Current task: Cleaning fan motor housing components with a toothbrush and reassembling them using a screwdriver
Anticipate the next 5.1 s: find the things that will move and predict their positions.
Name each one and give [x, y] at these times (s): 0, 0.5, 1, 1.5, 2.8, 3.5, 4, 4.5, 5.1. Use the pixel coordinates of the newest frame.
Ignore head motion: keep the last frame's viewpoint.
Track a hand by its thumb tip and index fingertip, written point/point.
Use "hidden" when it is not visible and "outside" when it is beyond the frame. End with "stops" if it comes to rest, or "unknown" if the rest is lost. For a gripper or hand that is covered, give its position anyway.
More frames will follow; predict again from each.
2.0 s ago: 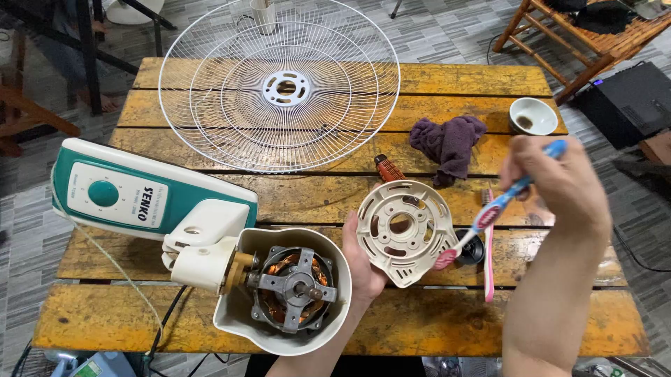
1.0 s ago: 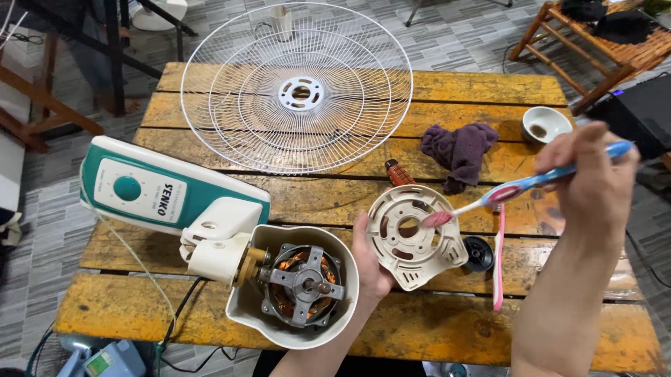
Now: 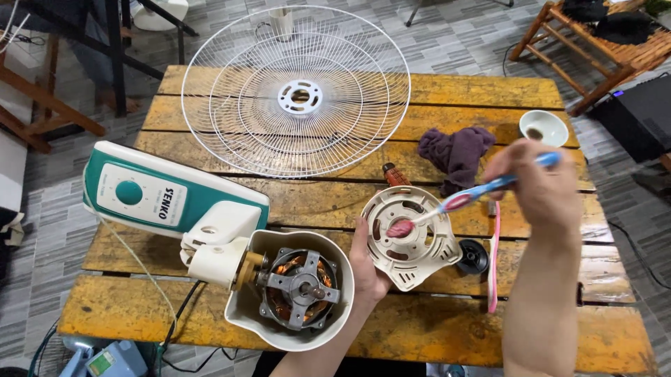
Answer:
round white slotted motor cover: [408, 235] [390, 220] [395, 215] [396, 223] [402, 316] [370, 270] [410, 214] [361, 232] [290, 295]
blue and white toothbrush with pink head: [470, 195] [471, 207] [478, 193] [554, 153] [317, 276] stops
left hand: [362, 219]/[390, 208] [359, 214]/[371, 204] [378, 221]/[378, 210] [378, 217]/[378, 198] [409, 297]/[415, 324] outside [187, 372]/[185, 325] [206, 339]/[182, 290] [236, 337]/[192, 280]
right hand: [518, 147]/[495, 174] [514, 156]/[489, 187] [525, 145]/[504, 174] [638, 153]/[619, 158] [418, 337]/[421, 311] [401, 291]/[396, 256] [442, 240]/[427, 177] [384, 260]/[358, 232] [312, 315]/[296, 270]

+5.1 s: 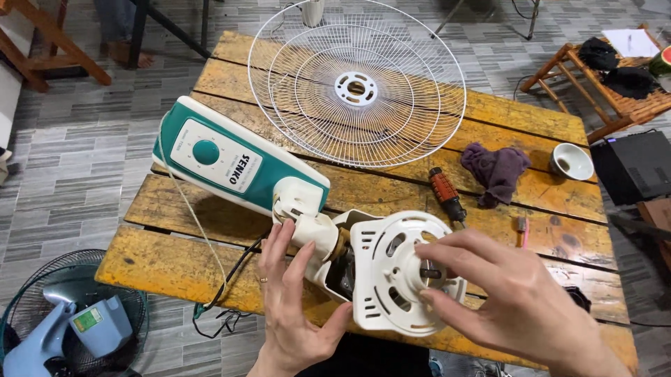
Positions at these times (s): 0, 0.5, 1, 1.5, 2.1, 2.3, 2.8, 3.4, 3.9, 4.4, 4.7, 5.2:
round white slotted motor cover: [407, 272] [384, 268] [383, 267] [383, 267] [378, 264] [377, 263] [379, 268] [378, 268] [371, 260] [371, 259] [380, 270] [372, 281]
left hand: [350, 304]/[311, 246] [360, 333]/[305, 240] [356, 313]/[327, 243] [338, 301]/[293, 237] [314, 269]/[288, 218] [314, 271]/[290, 218] [311, 268]/[290, 220] [309, 267]/[286, 221] [315, 294]/[287, 223] [330, 295]/[346, 265] [321, 314]/[342, 266] [333, 290]/[271, 243]
right hand: [426, 293]/[419, 251] [399, 286]/[394, 249] [401, 294]/[396, 249] [388, 342]/[384, 237] [370, 320]/[385, 219] [368, 326]/[387, 217] [373, 330]/[391, 217] [369, 330]/[387, 212] [380, 264]/[384, 211] [377, 330]/[404, 209] [405, 346]/[431, 220] [390, 355]/[407, 242]

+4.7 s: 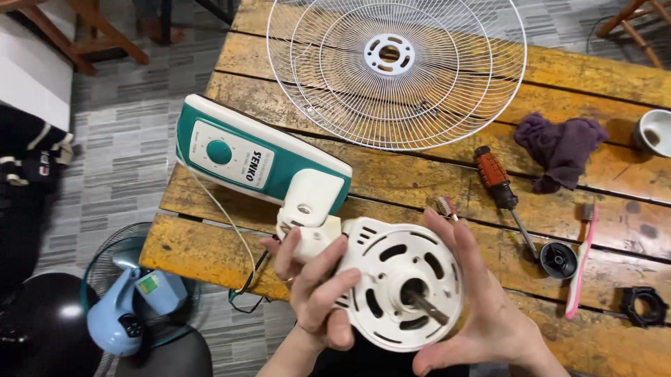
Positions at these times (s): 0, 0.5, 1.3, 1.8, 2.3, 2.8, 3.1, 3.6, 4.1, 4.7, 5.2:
round white slotted motor cover: [398, 285] [390, 294] [403, 295] [393, 286] [393, 293] [391, 285] [384, 282] [401, 286] [400, 289] [413, 282] [417, 279]
teal and white Senko fan body with motor: [309, 201] [318, 217] [313, 215] [289, 215] [290, 215] [290, 206] [289, 202] [308, 205] [315, 203] [318, 210] [330, 210]
left hand: [328, 338]/[356, 278] [344, 308]/[275, 255] [359, 302]/[283, 238] [350, 332]/[340, 280] [352, 321]/[341, 283] [350, 317]/[339, 285] [351, 315]/[340, 283] [320, 295]/[309, 246] [311, 241]/[317, 221] [364, 310]/[331, 245] [359, 297]/[323, 239]
right hand: [426, 366]/[463, 228] [411, 368]/[434, 247] [411, 367]/[436, 243] [401, 371]/[392, 263] [390, 360]/[388, 268] [391, 353]/[387, 260] [413, 320]/[394, 264] [407, 366]/[447, 233] [399, 363]/[411, 234] [517, 316]/[498, 197] [460, 335]/[470, 240]

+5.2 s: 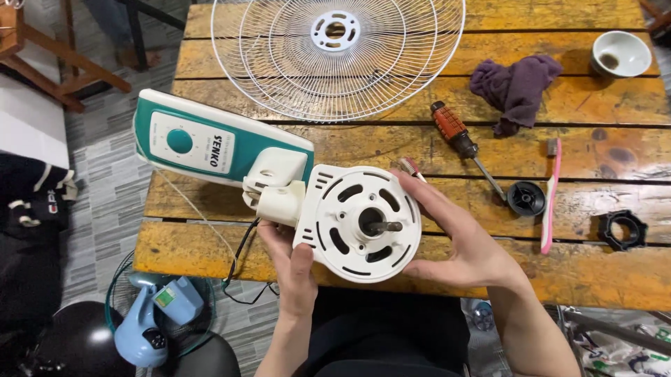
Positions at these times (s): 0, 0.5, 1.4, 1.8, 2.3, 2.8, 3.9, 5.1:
round white slotted motor cover: [360, 224] [356, 225] [349, 227] [321, 228] [315, 228] [314, 231] [346, 231] [350, 233]
teal and white Senko fan body with motor: [273, 176] [266, 178] [234, 179] [241, 175] [241, 175] [224, 178] [258, 171] [272, 175]
left hand: [305, 247]/[278, 207] [310, 242]/[279, 204] [289, 276]/[278, 221] [272, 251]/[290, 226] [273, 249]/[291, 226] [265, 254]/[271, 244] [319, 267]/[284, 218] [284, 216]/[312, 188]
right hand: [402, 266]/[400, 177] [395, 299]/[383, 164] [358, 248]/[351, 187] [335, 231]/[328, 188] [313, 272]/[319, 191] [346, 237]/[330, 205] [352, 304]/[410, 192] [376, 292]/[324, 181]

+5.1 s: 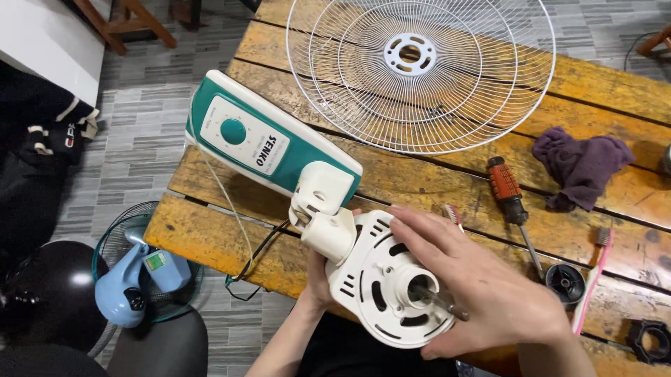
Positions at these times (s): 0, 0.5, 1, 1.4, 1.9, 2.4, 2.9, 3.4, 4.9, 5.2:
round white slotted motor cover: [396, 281] [389, 281] [415, 286] [416, 282] [412, 285] [407, 283] [402, 284] [402, 283] stops
blue and white toothbrush with pink head: [455, 218] [455, 218] [492, 266] [523, 344] [523, 294] [455, 254] [473, 226] [506, 353] [495, 246] [495, 246]
teal and white Senko fan body with motor: [322, 191] [314, 192] [345, 198] [346, 196] [339, 198] [327, 197] [316, 197] [317, 197] [324, 188] [323, 187]
left hand: [324, 237]/[358, 213] [308, 248]/[301, 228] [453, 374]/[373, 298] [451, 348]/[372, 299] [446, 351]/[359, 306] [443, 349]/[340, 300] [441, 353]/[338, 290] [441, 351]/[350, 289] [440, 354]/[375, 298] [438, 350]/[376, 296]
right hand: [417, 359]/[392, 226] [464, 280]/[467, 243] [481, 277]/[485, 258] [520, 343]/[517, 328] [509, 297]/[515, 288] [453, 264]/[429, 251] [471, 237]/[462, 211] [501, 365]/[508, 336] [473, 116]/[466, 113] [457, 114]/[450, 115]

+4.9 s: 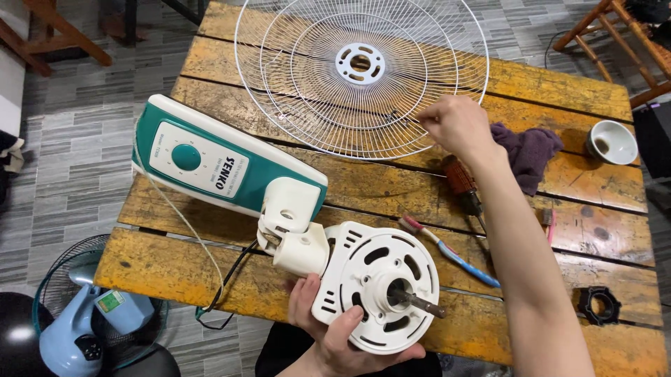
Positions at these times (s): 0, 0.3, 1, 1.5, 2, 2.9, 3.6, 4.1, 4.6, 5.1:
round white slotted motor cover: [380, 286] [379, 288] [381, 288] [384, 292] [396, 293] [377, 291] [396, 294] [374, 285] [382, 285] [379, 286]
teal and white Senko fan body with motor: [289, 207] [288, 206] [291, 210] [297, 215] [322, 215] [310, 209] [317, 215] [296, 217] [304, 216] [308, 215]
left hand: [421, 357]/[353, 312] [419, 353]/[354, 310] [421, 354]/[353, 311] [425, 360]/[356, 316] [445, 360]/[360, 313] [350, 328]/[322, 316] outside/[295, 289] [314, 271]/[267, 207] [301, 267]/[294, 209] [288, 264]/[294, 208]
right hand: [423, 119]/[417, 117] [409, 118]/[402, 119] [433, 160]/[423, 153] [463, 268]/[453, 256] [450, 270]/[443, 264] [434, 273]/[441, 257] [448, 271]/[447, 266] [394, 365]/[425, 232] [380, 346]/[435, 241] [374, 342]/[442, 252]

